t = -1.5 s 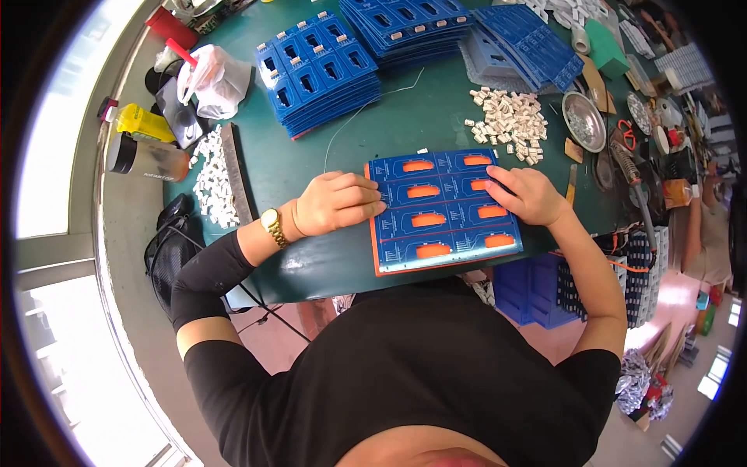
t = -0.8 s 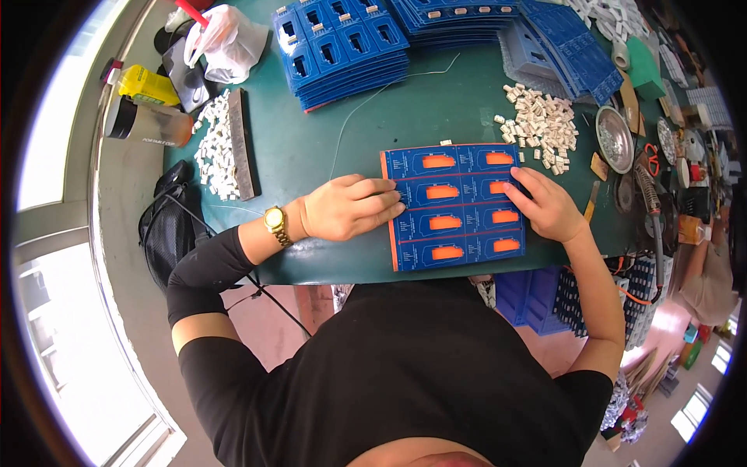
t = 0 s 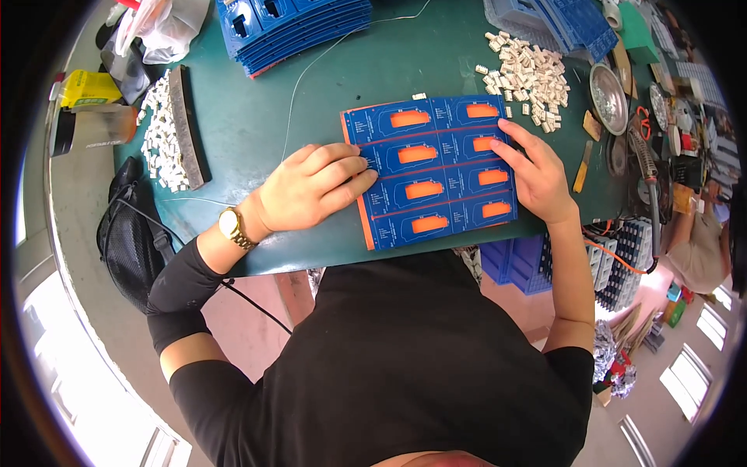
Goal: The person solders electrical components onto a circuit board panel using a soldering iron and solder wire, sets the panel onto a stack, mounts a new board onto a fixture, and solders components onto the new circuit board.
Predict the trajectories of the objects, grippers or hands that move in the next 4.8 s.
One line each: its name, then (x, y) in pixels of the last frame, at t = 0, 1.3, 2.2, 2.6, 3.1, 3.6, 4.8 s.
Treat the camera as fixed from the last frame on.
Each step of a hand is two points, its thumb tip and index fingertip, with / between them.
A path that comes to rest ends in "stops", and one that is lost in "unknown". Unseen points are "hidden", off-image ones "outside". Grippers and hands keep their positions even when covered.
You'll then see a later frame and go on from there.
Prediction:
gray and orange soldering iron: (644, 161) (644, 161) (644, 196) (640, 199) (637, 199) (630, 241) (535, 194)
thin solder wire: (310, 64) (310, 64) (386, 53) (385, 55) (383, 59) (372, 58) hidden
left hand: (346, 190)/(371, 175) (332, 193)/(370, 178) (367, 56)/(361, 52) (362, 66)/(356, 58) (367, 66)/(364, 61) (364, 58)/(366, 65) (440, 167)/(432, 163)
right hand: (511, 161)/(497, 142) (515, 220)/(506, 209) (640, 191)/(643, 196) (641, 184)/(643, 184) (643, 177)/(646, 171) (632, 217)/(641, 206) (481, 170)/(504, 162)

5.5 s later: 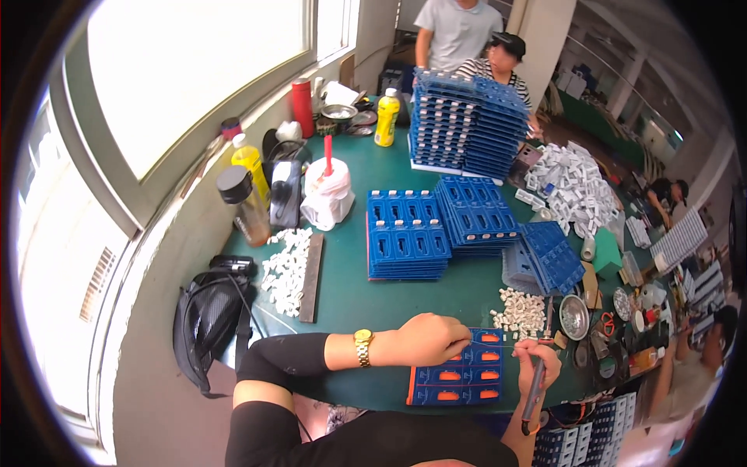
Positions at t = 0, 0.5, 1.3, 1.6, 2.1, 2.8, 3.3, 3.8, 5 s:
gray and orange soldering iron: (540, 368) (537, 371) (553, 369) (550, 368) (544, 370) (532, 373) (525, 380) (526, 379) (561, 370)
thin solder wire: hidden (494, 342) (498, 346) (497, 344) (495, 340) (487, 342) (483, 358) (483, 358) hidden
left hand: (464, 346)/(463, 341) (473, 348)/(480, 342) (475, 348)/(470, 346) (487, 343)/(494, 330) (475, 345)/(478, 342) (470, 339)/(473, 340) (465, 352)/(466, 352) (473, 358)/(478, 356) (439, 313)/(445, 309)
right hand: (519, 348)/(532, 348) (502, 361)/(523, 353) (537, 357)/(556, 345) (533, 344)/(553, 336) (526, 354)/(542, 347) (511, 361)/(524, 354) (506, 364)/(519, 356) (500, 364)/(516, 354) (551, 363)/(563, 347)

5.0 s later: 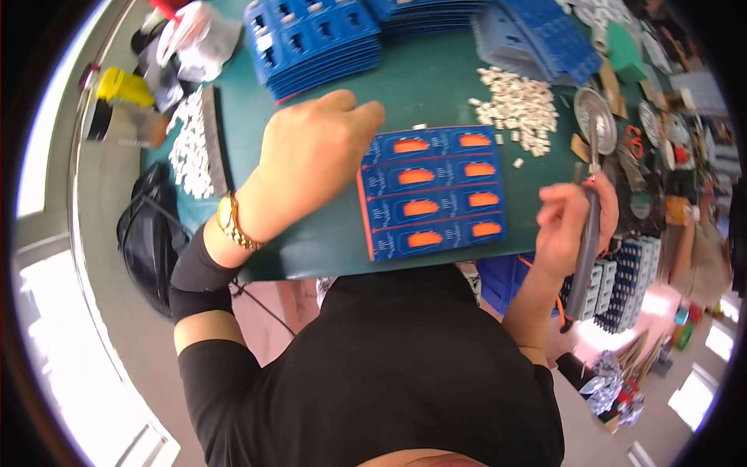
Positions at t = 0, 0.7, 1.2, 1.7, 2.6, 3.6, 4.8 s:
gray and orange soldering iron: (591, 216) (441, 207) (419, 207) (413, 212) (414, 222) (620, 203) (495, 207)
thin solder wire: hidden (319, 174) (325, 177) (329, 176) (335, 179) (316, 181) (317, 143)
left hand: (364, 124)/(372, 117) (315, 176)/(312, 177) (320, 182)/(315, 186) (322, 182)/(318, 184) (327, 185)/(323, 187) (303, 181)/(303, 180) (394, 159)/(391, 156)
right hand: (574, 200)/(592, 174) (419, 198)/(424, 164) (404, 196)/(397, 172) (398, 200)/(388, 179) (399, 211)/(386, 194) (611, 164)/(618, 159) (467, 181)/(465, 164)

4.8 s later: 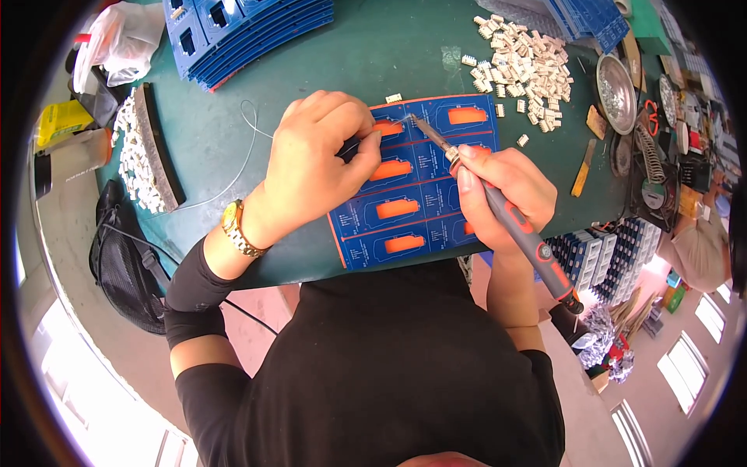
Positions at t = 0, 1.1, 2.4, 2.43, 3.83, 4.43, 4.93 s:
gray and orange soldering iron: (500, 208) (490, 219) (496, 245) (496, 245) (516, 266) (446, 247) (463, 279)
thin solder wire: (264, 132) (262, 129) (267, 146) (266, 146) (273, 150) (273, 224) (287, 223)
left hand: (368, 137)/(362, 136) (382, 142)/(375, 141) (386, 167)/(383, 171) (387, 166)/(383, 171) (376, 176)/(374, 174) (369, 226)/(363, 227) (283, 236)/(283, 232)
right hand: (464, 167)/(463, 149) (462, 183)/(465, 165) (475, 212)/(475, 197) (472, 213)/(475, 197) (465, 245)/(484, 215) (389, 236)/(399, 217) (430, 264)/(434, 234)

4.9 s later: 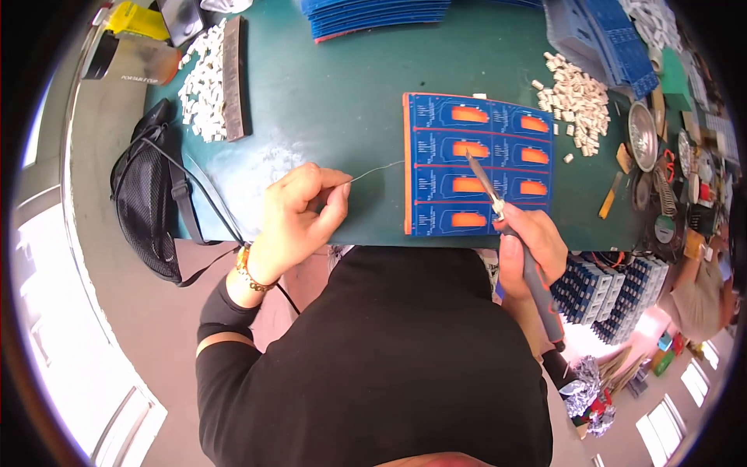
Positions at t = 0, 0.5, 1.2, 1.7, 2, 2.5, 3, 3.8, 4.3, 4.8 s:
gray and orange soldering iron: (521, 251) (477, 238) (475, 226) (472, 235) (469, 238) (478, 265) (468, 266) (464, 272) (472, 284) (472, 296)
thin solder wire: (355, 179) (364, 170) (373, 180) (379, 181) (378, 181) (375, 198) (379, 201) (384, 205) (387, 222) (386, 227)
left hand: (345, 192)/(349, 186) (356, 182)/(354, 181) (361, 187)/(363, 189) (366, 187)/(369, 187) (366, 187)/(370, 187) (361, 204)/(364, 207) (364, 205)/(368, 207) (369, 208)/(372, 210) (369, 219)/(377, 222) (369, 225)/(372, 230)
right hand: (490, 237)/(503, 205) (459, 217)/(462, 196) (456, 209)/(462, 180) (453, 217)/(457, 189) (453, 221)/(458, 193) (462, 248)/(463, 226) (453, 249)/(454, 226) (448, 257)/(452, 236) (458, 272)/(461, 256) (457, 280)/(459, 265)

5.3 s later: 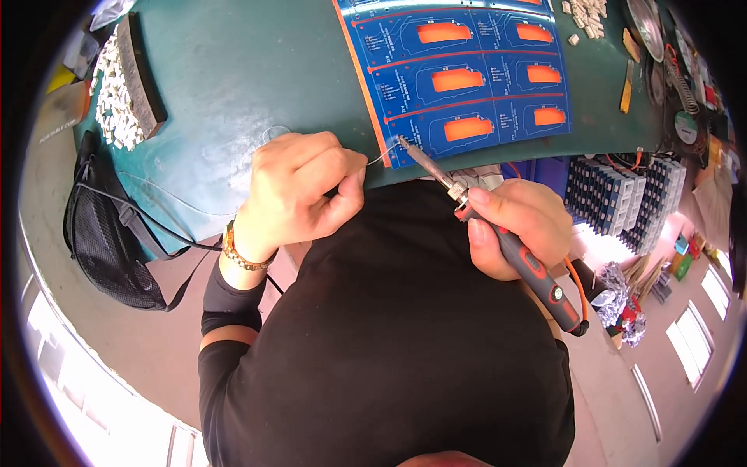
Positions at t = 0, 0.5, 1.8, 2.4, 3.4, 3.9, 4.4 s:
gray and orange soldering iron: (496, 231) (494, 240) (525, 202) (519, 171) (596, 173) (591, 159) (586, 162)
thin solder wire: (370, 163) (381, 159) (355, 115) (356, 118) (249, 107) (291, 81) (298, 85)
left hand: (348, 165)/(353, 170) (360, 164)/(364, 167) (343, 132)/(343, 116) (341, 132)/(342, 120) (408, 91)/(413, 79) (437, 86)/(451, 79) (443, 92)/(455, 86)
right hand: (473, 214)/(474, 193) (472, 222)/(471, 204) (503, 188)/(504, 156) (498, 166)/(496, 130) (579, 162)/(594, 136) (568, 146)/(575, 125) (561, 144)/(565, 123)

